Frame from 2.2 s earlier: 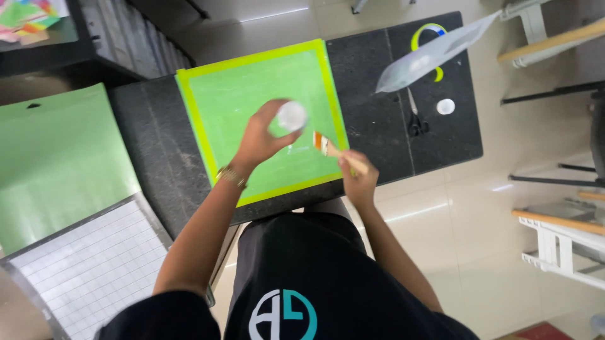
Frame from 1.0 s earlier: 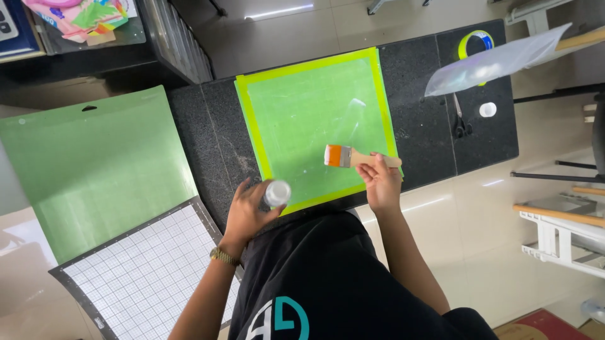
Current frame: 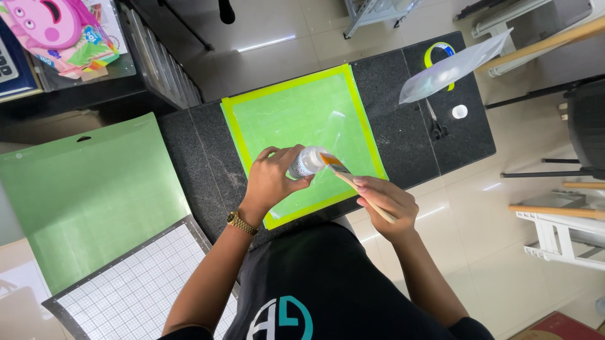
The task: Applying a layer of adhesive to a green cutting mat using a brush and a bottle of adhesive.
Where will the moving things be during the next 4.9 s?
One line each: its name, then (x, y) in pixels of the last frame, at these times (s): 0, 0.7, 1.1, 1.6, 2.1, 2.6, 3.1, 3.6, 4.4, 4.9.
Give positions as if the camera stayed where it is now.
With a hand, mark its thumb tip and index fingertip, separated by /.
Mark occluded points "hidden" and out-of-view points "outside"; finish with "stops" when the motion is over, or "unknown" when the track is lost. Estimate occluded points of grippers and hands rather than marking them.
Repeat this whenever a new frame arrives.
small clear adhesive bottle: (305, 162) (256, 191) (266, 225) (265, 208) (304, 168) (296, 160) (357, 133) (413, 139) (418, 137) (418, 137)
wooden brush with orange bristles: (355, 185) (359, 120) (341, 127) (336, 174) (352, 183) (352, 183) (359, 202) (375, 203) (354, 104) (312, 191)
left hand: (310, 175)/(303, 151) (266, 201)/(253, 180) (272, 234)/(265, 211) (273, 215)/(260, 194) (313, 181)/(298, 155) (306, 173)/(291, 148) (350, 147)/(358, 121) (404, 153)/(414, 133) (282, 225)/(253, 185) (283, 226)/(256, 186)
right hand: (354, 196)/(357, 189) (358, 124)/(358, 121) (337, 134)/(335, 132) (348, 169)/(344, 169) (354, 191)/(356, 186) (349, 191)/(353, 186) (359, 207)/(361, 199) (374, 207)/(371, 202) (348, 107)/(347, 102) (314, 192)/(316, 188)

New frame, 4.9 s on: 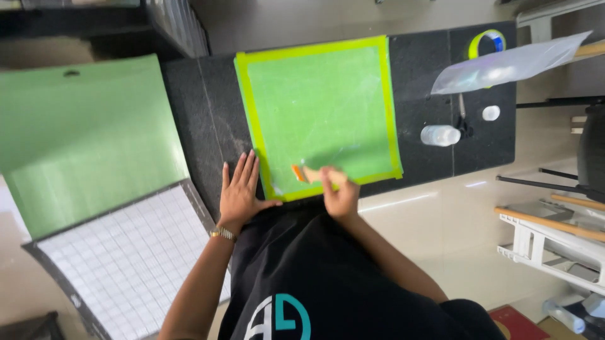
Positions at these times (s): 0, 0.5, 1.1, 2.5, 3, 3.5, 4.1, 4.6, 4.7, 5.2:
wooden brush with orange bristles: (320, 176) (303, 174) (297, 132) (379, 169) (348, 183) (312, 188) (297, 174) (367, 157) (326, 165) (387, 131)
left hand: (282, 205)/(259, 159) (284, 206)/(259, 157) (283, 209)/(260, 158) (266, 184)/(261, 156) stops
right hand: (322, 177)/(325, 173) (307, 171)/(305, 170) (299, 127)/(300, 128) (388, 169)/(399, 167) (340, 189)/(343, 190) (317, 186)/(321, 183) (296, 173)/(297, 167) (359, 157)/(360, 154) (315, 179)/(313, 173) (389, 130)/(390, 128)

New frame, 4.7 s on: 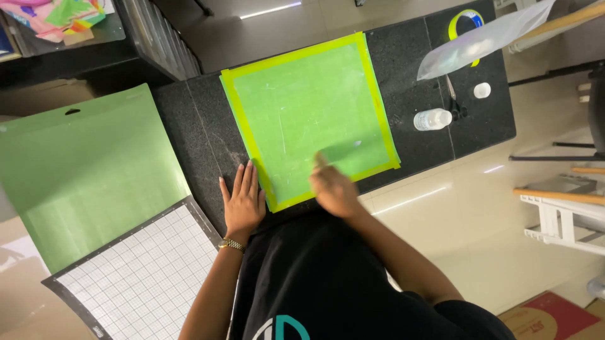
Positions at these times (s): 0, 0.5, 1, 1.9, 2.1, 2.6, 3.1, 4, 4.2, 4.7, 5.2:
wooden brush with orange bristles: (322, 165) (377, 124) (287, 83) (299, 122) (279, 66) (352, 57) (351, 84) (314, 187) (308, 95) (334, 148) (347, 161)
right hand: (313, 181)/(311, 175) (378, 122)/(379, 120) (289, 81)/(287, 81) (305, 118)/(301, 116) (280, 66)/(278, 65) (363, 48)/(367, 51) (350, 93)/(348, 90) (313, 198)/(309, 195) (307, 100)/(304, 95) (334, 161)/(329, 155) (347, 178)/(342, 172)

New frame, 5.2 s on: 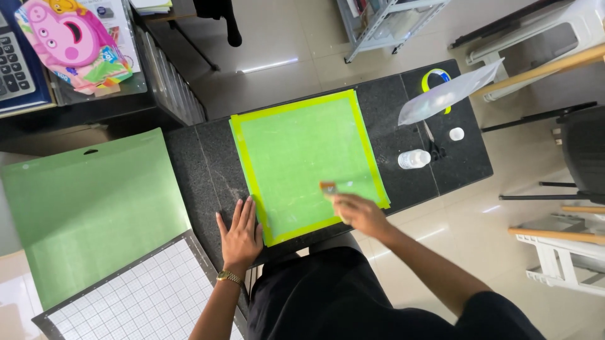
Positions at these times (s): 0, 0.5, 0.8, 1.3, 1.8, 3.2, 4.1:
small clear adhesive bottle: (414, 160) (414, 160) (414, 160) (414, 160) (414, 160) (415, 167) (358, 156)
wooden brush with orange bristles: (337, 196) (354, 131) (357, 208) (368, 191) (310, 220) (458, 220) (434, 178)
left hand: (260, 225)/(255, 201) (260, 225)/(256, 202) (261, 224)/(256, 201) (262, 224)/(256, 201) (262, 222)/(256, 200) (421, 180)/(421, 157) (367, 172)/(366, 142)
right hand: (338, 212)/(333, 208) (349, 140)/(347, 136) (360, 219)/(356, 214) (368, 187)/(368, 187) (312, 220)/(311, 220) (471, 225)/(464, 222) (448, 184)/(444, 181)

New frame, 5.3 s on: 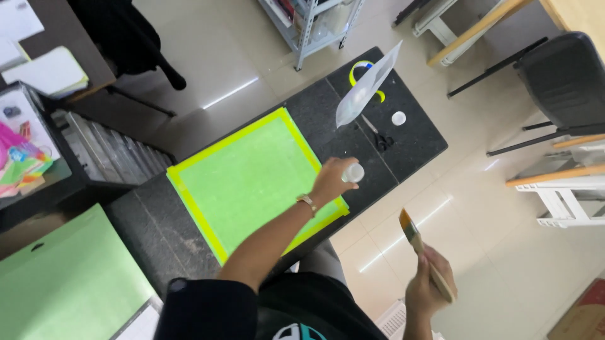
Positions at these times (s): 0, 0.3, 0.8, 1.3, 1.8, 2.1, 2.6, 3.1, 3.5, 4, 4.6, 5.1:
wooden brush with orange bristles: (424, 255) (437, 264) (313, 158) (279, 165) (295, 165) (281, 130) (224, 198) (198, 171) (286, 122) (197, 175) (295, 107) (311, 168)
left hand: (357, 187)/(358, 163) (362, 194)/(356, 152) (242, 273)/(203, 243) (244, 282)/(221, 258) (223, 274)/(213, 252) (224, 271)/(211, 247) (228, 269)/(211, 245) (231, 271)/(211, 236) stops
right hand: (424, 253)/(426, 251) (438, 265)/(439, 261) (312, 160)/(310, 157) (278, 171)/(272, 168) (296, 165)/(292, 162) (280, 130)/(276, 127) (222, 210)/(214, 209) (196, 174)/(194, 168) (286, 122)/(287, 118) (195, 177)/(194, 171) (290, 111)/(293, 104) (308, 171)/(314, 168)

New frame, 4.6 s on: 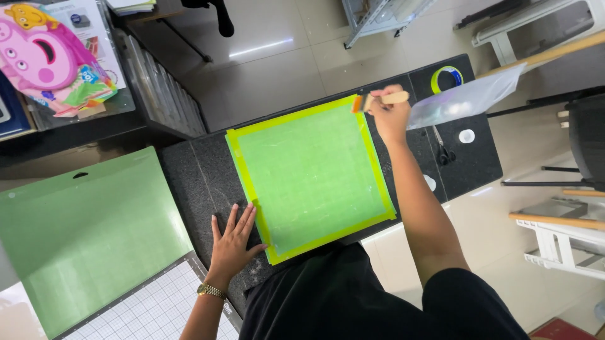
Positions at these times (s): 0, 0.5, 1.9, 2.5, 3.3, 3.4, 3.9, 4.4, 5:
wooden brush with orange bristles: (380, 100) (373, 166) (392, 214) (315, 232) (297, 245) (309, 241) (303, 238) (300, 252) (336, 233)
right hand: (372, 103)/(379, 97) (369, 168)/(375, 168) (385, 212)/(391, 213) (308, 231)/(314, 231) (292, 239)/(296, 239) (307, 235)/(310, 234) (301, 232)/(300, 232) (296, 250)/(295, 249) (336, 227)/(335, 226)

